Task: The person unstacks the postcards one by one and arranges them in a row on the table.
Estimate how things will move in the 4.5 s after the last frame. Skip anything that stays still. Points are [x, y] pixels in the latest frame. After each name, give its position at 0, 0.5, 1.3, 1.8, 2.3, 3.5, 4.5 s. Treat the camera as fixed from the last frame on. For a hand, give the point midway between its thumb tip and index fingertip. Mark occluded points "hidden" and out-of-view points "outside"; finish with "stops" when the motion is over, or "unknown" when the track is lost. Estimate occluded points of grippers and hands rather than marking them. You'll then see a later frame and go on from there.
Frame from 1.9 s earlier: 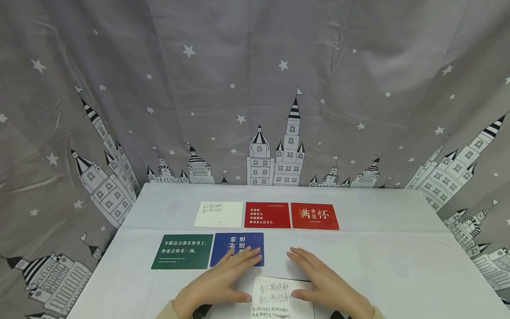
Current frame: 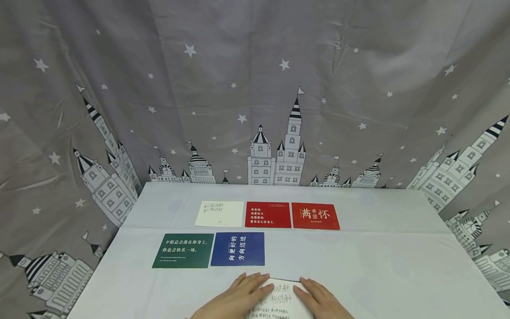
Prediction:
white postcard with handwriting: [282, 303] [282, 305] [283, 300] [286, 293] [288, 281] [293, 266] [297, 255]
left hand: [261, 313] [263, 316] [262, 311] [262, 293] [260, 281] [267, 267] [272, 257]
right hand: outside outside [286, 314] [289, 300] [294, 282] unknown

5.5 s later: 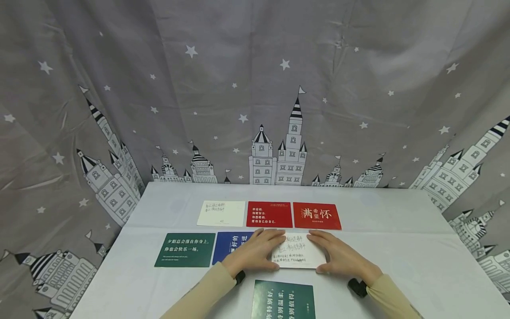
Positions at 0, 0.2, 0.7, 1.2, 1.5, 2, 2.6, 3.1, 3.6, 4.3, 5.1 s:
left hand: [273, 251] [273, 250] [271, 250] [271, 249] [270, 249] [270, 250] [268, 245] [266, 245] [260, 257] [252, 276] [255, 303]
right hand: [302, 251] [302, 250] [300, 249] [299, 249] [298, 250] [298, 249] [298, 245] [296, 249] [296, 259] [293, 283] [285, 312]

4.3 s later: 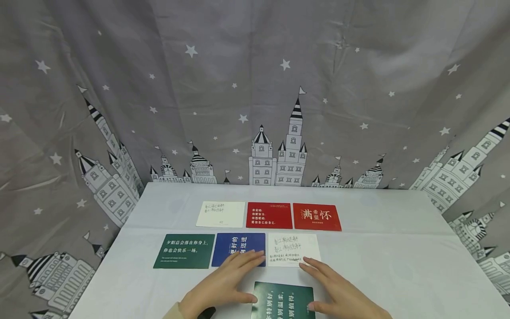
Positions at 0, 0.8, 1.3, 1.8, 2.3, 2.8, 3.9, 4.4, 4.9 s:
green postcard with three lines of text: [284, 305] [284, 305] [284, 306] [283, 306] [283, 306] [283, 305] [289, 294] [299, 283] [310, 275]
left hand: [252, 278] [255, 305] [257, 313] [260, 311] [262, 312] [262, 310] [265, 294] [270, 280] [281, 273]
right hand: [293, 285] [285, 314] outside [281, 312] [281, 313] [280, 316] [288, 301] [302, 285] [312, 277]

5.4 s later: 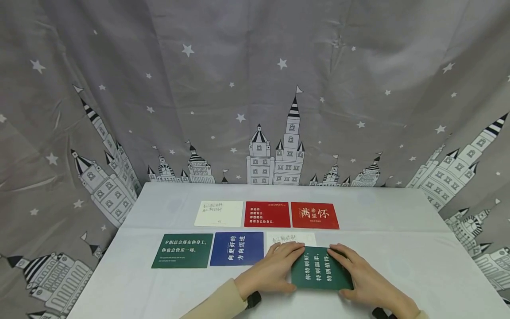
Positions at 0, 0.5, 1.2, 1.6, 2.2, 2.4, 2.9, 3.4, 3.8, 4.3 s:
green postcard with three lines of text: [320, 268] [328, 263] [340, 257] [344, 255] [348, 253] stops
left hand: [291, 266] [299, 261] [312, 255] [316, 254] [320, 252] [321, 251] [322, 249] [321, 249] [315, 245] [299, 239]
right hand: [322, 269] [328, 266] [341, 259] [344, 257] [348, 254] [348, 253] [349, 250] [349, 250] [344, 248] [332, 243]

